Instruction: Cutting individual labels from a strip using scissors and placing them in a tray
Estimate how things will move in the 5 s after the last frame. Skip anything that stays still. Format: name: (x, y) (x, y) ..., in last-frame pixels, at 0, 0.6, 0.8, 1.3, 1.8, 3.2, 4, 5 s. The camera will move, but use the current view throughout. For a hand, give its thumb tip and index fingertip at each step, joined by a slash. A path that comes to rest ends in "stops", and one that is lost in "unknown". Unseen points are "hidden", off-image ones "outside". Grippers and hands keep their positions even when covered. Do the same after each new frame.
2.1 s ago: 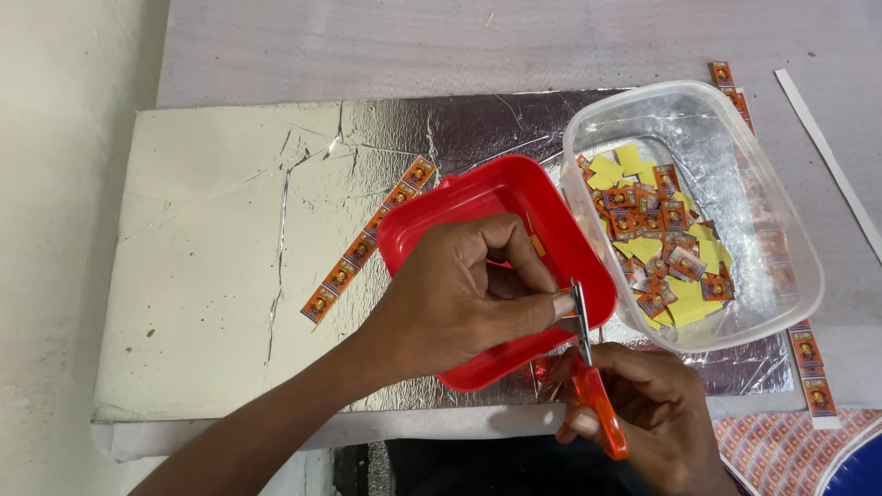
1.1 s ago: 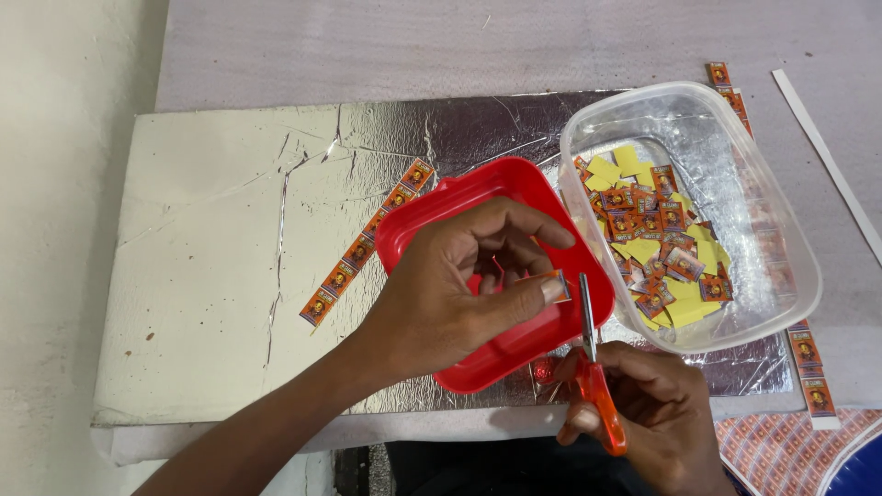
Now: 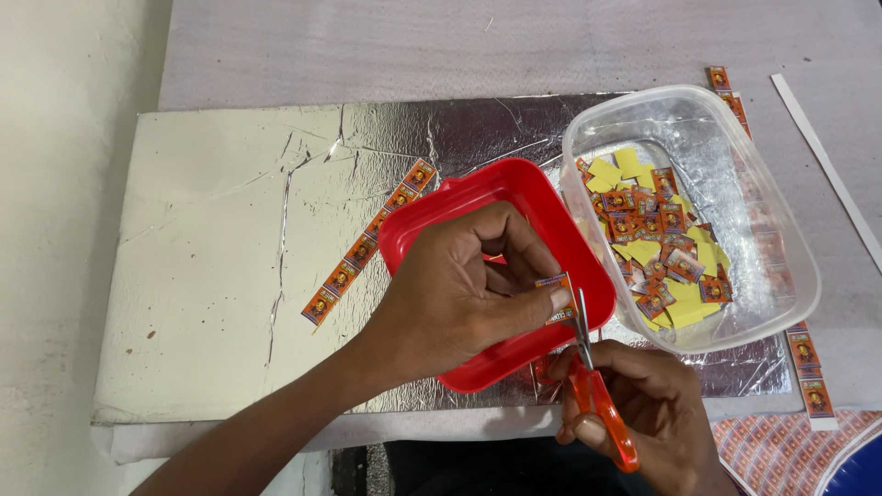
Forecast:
orange-handled scissors: (588, 375) (587, 375) (587, 374) (586, 372) (584, 371) (587, 367) (560, 387) (563, 376)
small orange label: (557, 298) (554, 299) (554, 299) (555, 297) (554, 298) (555, 293) (671, 224) hidden
left hand: (567, 303)/(548, 275) (566, 303)/(547, 275) (565, 303)/(547, 276) (566, 302)/(543, 274) (566, 303)/(544, 277) (566, 299)/(552, 270) (666, 227)/(664, 223) (368, 234)/(376, 203)
right hand: (577, 425)/(554, 370) (578, 427)/(553, 371) (573, 426)/(554, 370) (569, 421)/(554, 378) (571, 422)/(553, 375) (573, 420)/(558, 373) (541, 433)/(546, 401) (545, 422)/(539, 384)

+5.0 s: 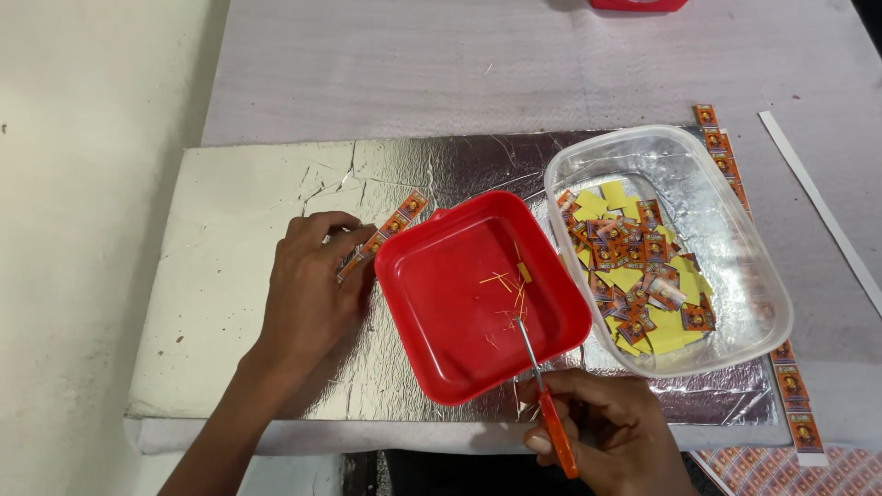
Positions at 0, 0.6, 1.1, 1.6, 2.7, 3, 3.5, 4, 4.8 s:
orange-handled scissors: (544, 395) (551, 397) (569, 381) (563, 389) stops
strip of orange labels: (361, 254) (367, 183) (411, 247) (429, 315) (413, 340) (415, 339) (421, 339) (424, 342) (430, 345)
left hand: (370, 257)/(378, 229) (378, 185)/(416, 126) (463, 226)/(505, 175) (496, 288)/(537, 268) (492, 310)/(542, 283) (494, 310)/(544, 283) (499, 307)/(549, 282) (500, 314)/(550, 290) (506, 321)/(554, 293)
right hand: (525, 438)/(522, 402) (534, 445)/(537, 394) (551, 434)/(549, 374) (547, 435)/(532, 395) (547, 440)/(543, 389) (545, 435)/(540, 394) (548, 440)/(547, 394) (546, 440)/(542, 393) (542, 442)/(539, 399)

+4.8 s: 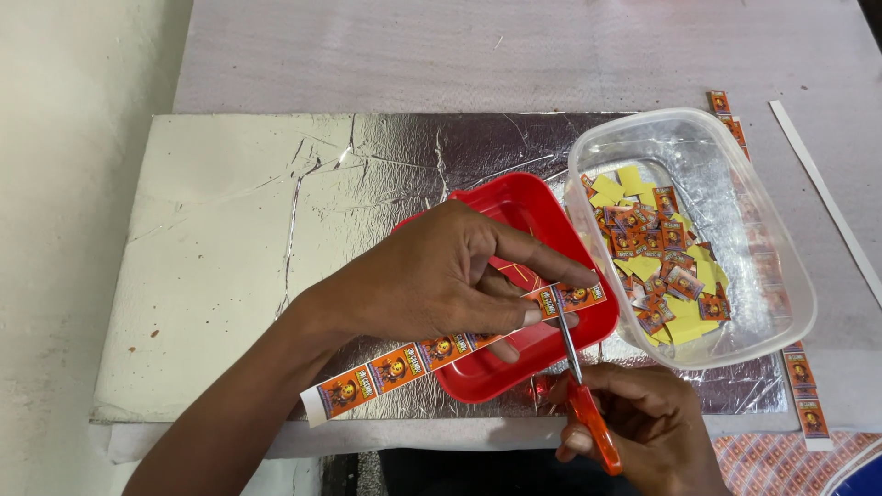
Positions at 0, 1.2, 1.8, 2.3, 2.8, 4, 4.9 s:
orange-handled scissors: (579, 389) (582, 390) (581, 391) (582, 391) (589, 388) stops
strip of orange labels: (456, 344) (461, 355) (464, 360) (443, 360) (368, 223) (387, 236) (387, 236)
small orange label: hidden hidden hidden (592, 309) (442, 146) (558, 304) (561, 318)
left hand: (537, 317)/(591, 286) (546, 329)/(600, 306) (546, 333)/(602, 314) (551, 332)/(604, 307) (426, 181)/(450, 140) (560, 316)/(563, 257) (562, 330)/(565, 267)
right hand: (562, 442)/(554, 396) (568, 446)/(561, 389) (566, 448)/(566, 391) (566, 447)/(561, 394) (573, 436)/(560, 395) (586, 435)/(557, 381) (580, 440)/(558, 388)

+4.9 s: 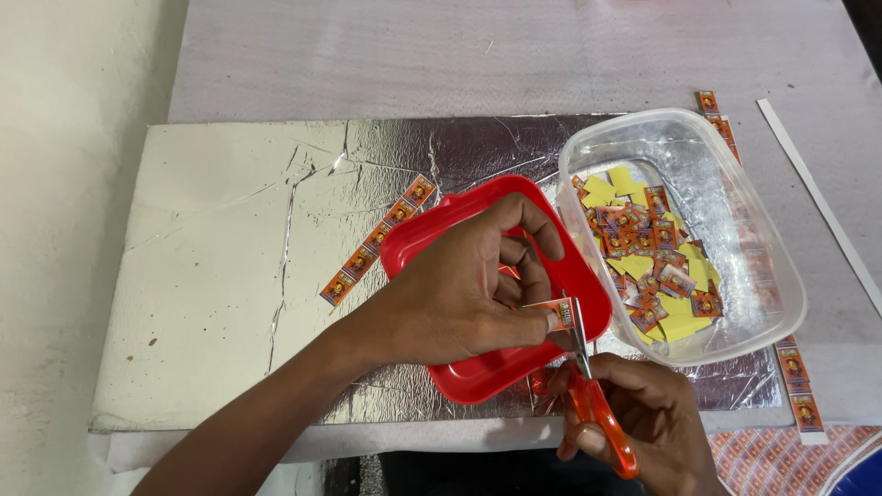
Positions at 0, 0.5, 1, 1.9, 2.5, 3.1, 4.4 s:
small orange label: (553, 316) (552, 315) (552, 316) (554, 315) (553, 316) (536, 262) (567, 294)
left hand: (554, 327)/(555, 265) (557, 329)/(557, 266) (552, 330)/(556, 266) (554, 328)/(558, 263) (548, 326)/(556, 263) (549, 275)/(538, 242) (570, 293)/(540, 279)

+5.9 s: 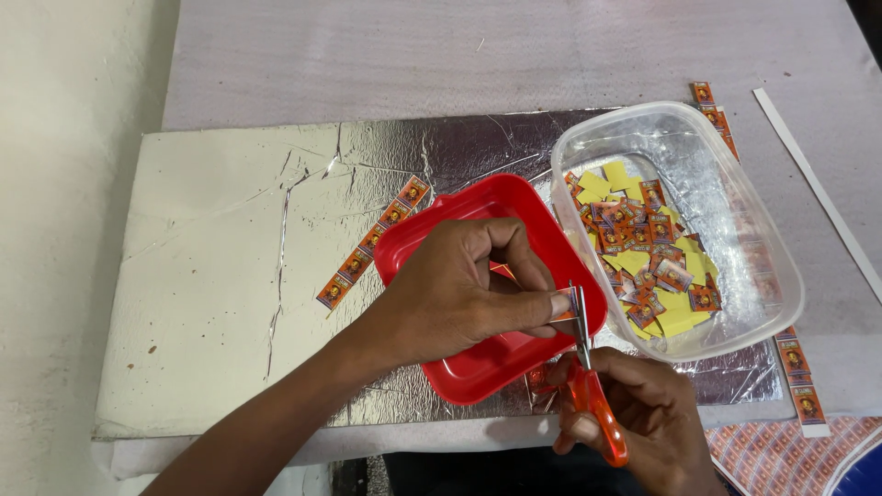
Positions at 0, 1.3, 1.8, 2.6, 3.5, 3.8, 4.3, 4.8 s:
small orange label: (560, 306) (557, 295) (539, 266) (556, 291) stops
left hand: (565, 310)/(531, 298) (561, 301)/(538, 279) (553, 275)/(549, 247) (568, 294)/(536, 275) (569, 300)/(534, 280) (569, 298)/(534, 281) (567, 290)/(537, 276) (566, 295)/(540, 276)

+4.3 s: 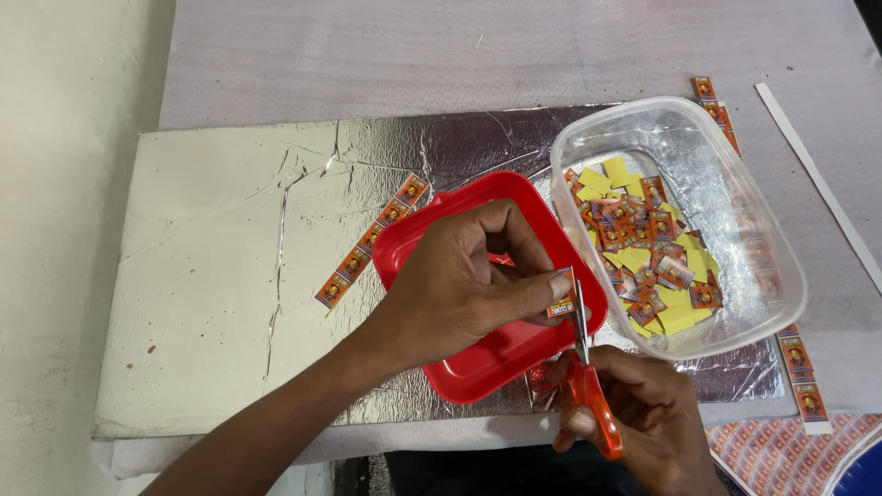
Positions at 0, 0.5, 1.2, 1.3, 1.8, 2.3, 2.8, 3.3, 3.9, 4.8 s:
small orange label: (560, 292) (562, 292) (567, 310) (568, 313) (569, 318) (568, 318) (546, 256) (542, 259) (558, 287) (560, 293)
left hand: (567, 288)/(536, 274) (566, 293)/(539, 273) (571, 308)/(548, 284) (572, 312)/(551, 291) (575, 319)/(551, 298) (575, 318)/(550, 297) (540, 248)/(555, 235) (550, 260)/(558, 244) (568, 290)/(531, 274) (573, 300)/(541, 276)

